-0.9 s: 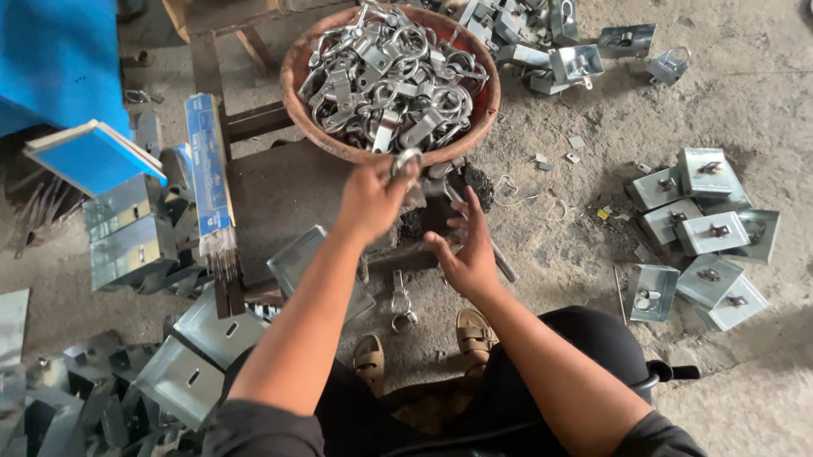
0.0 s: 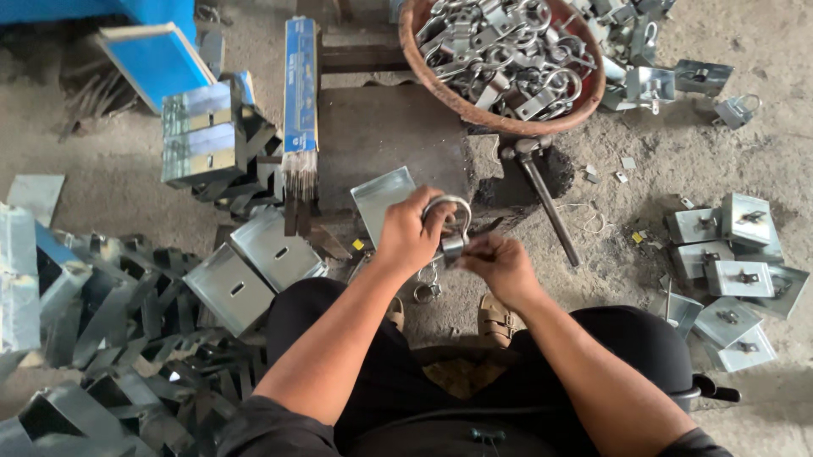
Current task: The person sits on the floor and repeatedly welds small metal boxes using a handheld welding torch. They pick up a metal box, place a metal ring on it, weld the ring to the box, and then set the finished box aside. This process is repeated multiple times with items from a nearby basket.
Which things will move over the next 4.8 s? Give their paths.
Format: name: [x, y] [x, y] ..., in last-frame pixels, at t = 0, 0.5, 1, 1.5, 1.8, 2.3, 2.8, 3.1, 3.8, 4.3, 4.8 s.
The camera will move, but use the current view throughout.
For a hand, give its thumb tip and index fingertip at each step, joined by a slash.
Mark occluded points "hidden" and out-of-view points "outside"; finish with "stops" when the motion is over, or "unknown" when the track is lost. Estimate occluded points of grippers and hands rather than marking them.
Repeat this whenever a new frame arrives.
metal ring with bracket: [448, 225] [388, 193] [401, 197] [401, 198] [395, 192] [394, 199] [393, 180] hidden hidden hidden hidden
slotted metal box: [389, 208] [389, 208] [389, 208] [389, 208] [389, 208] [408, 215] [404, 183] [415, 167] stops
ball-peen hammer: [540, 190] [538, 174] [520, 194] [713, 296] [461, 246] [445, 243] [523, 187] [530, 180] [539, 197] stops
welding electrode holder with cable: [714, 391] [714, 391] [714, 391] [714, 391] [714, 391] [714, 391] [714, 391] [714, 391] [714, 391] [727, 348] [602, 234]
left hand: [450, 209]/[447, 206] [381, 168]/[378, 163] [395, 175]/[389, 174] [393, 175]/[392, 173] [391, 173]/[388, 168] [380, 182]/[373, 173] [375, 177]/[369, 180] [413, 237]/[405, 209] [416, 158]/[412, 153] [409, 155]/[407, 150] [408, 155]/[404, 151]
right hand: [459, 260]/[461, 247] [548, 211]/[569, 185] [522, 233]/[535, 245] [485, 281]/[497, 279] [475, 292]/[487, 287] [478, 284]/[483, 276] [550, 238]/[553, 213] [543, 225]/[547, 198] [711, 324]/[744, 328] [754, 331]/[768, 313] [589, 211]/[604, 201]

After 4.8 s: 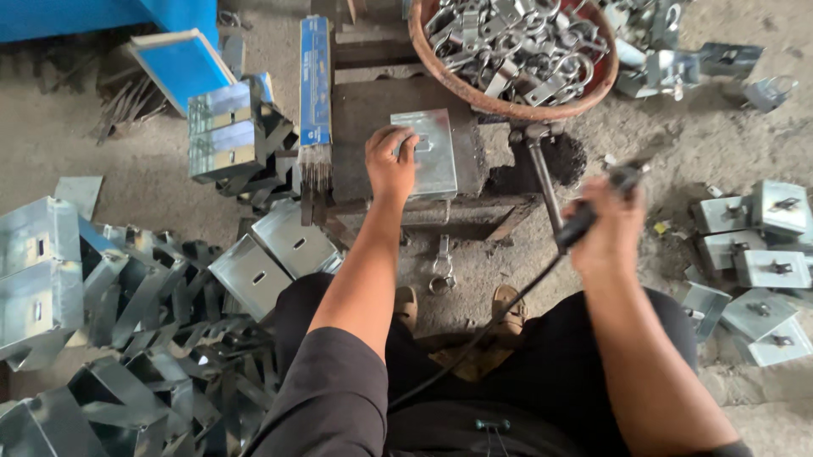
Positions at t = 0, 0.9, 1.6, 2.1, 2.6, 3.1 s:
welding electrode holder with cable: [600, 206] [533, 208] [532, 205] [531, 203] [528, 202] [551, 198]
right hand: [593, 185]/[612, 176] [500, 224]/[527, 193] [499, 222]/[525, 193] [497, 222]/[524, 192] [496, 222]/[521, 191] [519, 204]/[547, 183]

